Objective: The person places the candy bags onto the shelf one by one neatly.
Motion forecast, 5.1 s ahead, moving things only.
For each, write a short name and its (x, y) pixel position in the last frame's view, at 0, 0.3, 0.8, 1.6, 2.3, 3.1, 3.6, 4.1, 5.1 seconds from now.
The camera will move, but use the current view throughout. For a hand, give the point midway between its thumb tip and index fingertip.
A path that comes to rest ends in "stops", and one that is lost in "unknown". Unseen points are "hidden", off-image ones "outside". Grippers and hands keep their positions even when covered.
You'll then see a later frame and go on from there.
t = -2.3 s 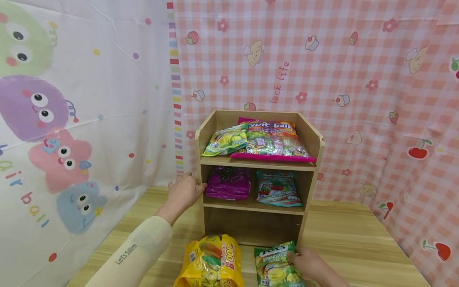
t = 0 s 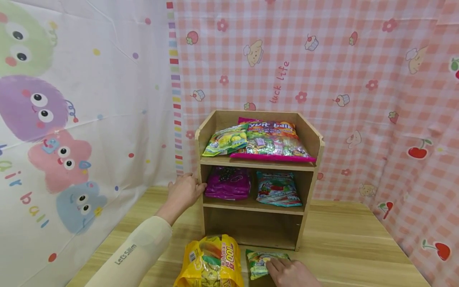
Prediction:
green Fox's candy bag: (268, 264) (270, 250) (274, 241) (275, 234) (275, 230) stops
right hand: (263, 273) (266, 250) (272, 246) (271, 243) (272, 239) (264, 242) stops

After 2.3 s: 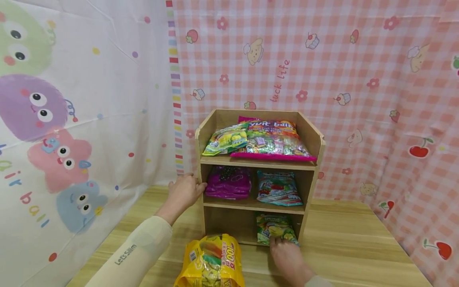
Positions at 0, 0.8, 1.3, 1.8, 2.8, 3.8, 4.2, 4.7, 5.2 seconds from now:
right hand: (272, 239) (264, 242) (267, 241) (266, 243) (267, 242) (263, 233) (264, 237) (263, 237) (263, 242)

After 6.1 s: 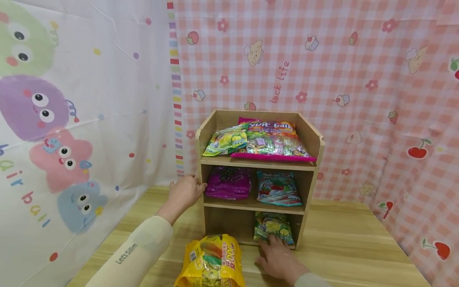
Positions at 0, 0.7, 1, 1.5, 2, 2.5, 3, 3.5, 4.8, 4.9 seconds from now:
right hand: (254, 244) (261, 242) (261, 242) (264, 242) (269, 243) (278, 244) (296, 239) (301, 212) (304, 200) (304, 199)

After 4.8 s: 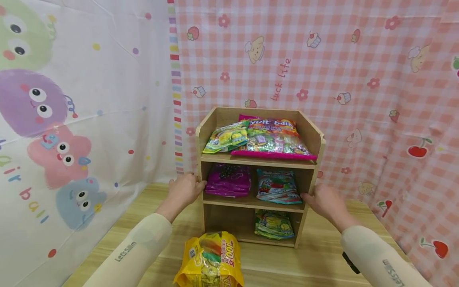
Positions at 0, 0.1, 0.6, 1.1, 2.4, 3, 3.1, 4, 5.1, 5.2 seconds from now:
yellow candy bag: (209, 261) (209, 261) (209, 261) (209, 261) (208, 263) (211, 261) (215, 254) (219, 243) (222, 264) (222, 264)
left hand: (203, 183) (203, 183) (203, 186) (203, 212) (205, 237) (209, 238) (213, 234) (220, 229) (216, 234) (215, 234)

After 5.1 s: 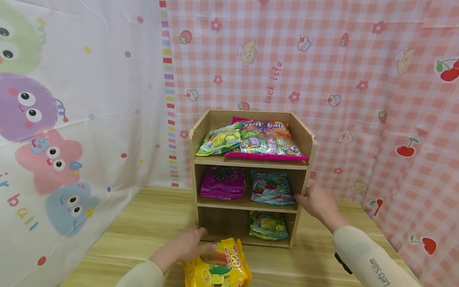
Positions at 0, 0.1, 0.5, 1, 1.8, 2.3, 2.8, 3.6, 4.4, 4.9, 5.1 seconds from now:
yellow candy bag: (217, 266) (217, 266) (216, 266) (217, 261) (220, 260) (220, 258) (220, 252) (222, 233) (221, 233) (221, 232) (221, 228)
left hand: (211, 236) (210, 237) (203, 253) (198, 256) (198, 270) (206, 258) (208, 249) (210, 227) (208, 229) (218, 239) (215, 232)

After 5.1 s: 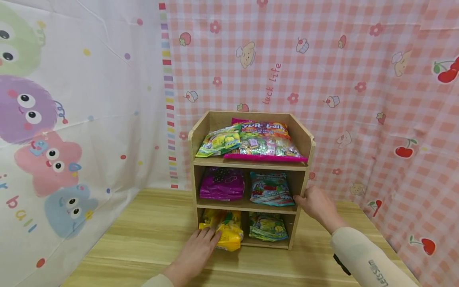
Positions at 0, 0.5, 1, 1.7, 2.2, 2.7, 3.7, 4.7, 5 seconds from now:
left hand: (215, 234) (232, 236) (236, 242) (232, 234) (222, 230) (215, 234) (230, 239) (239, 247) (226, 246)

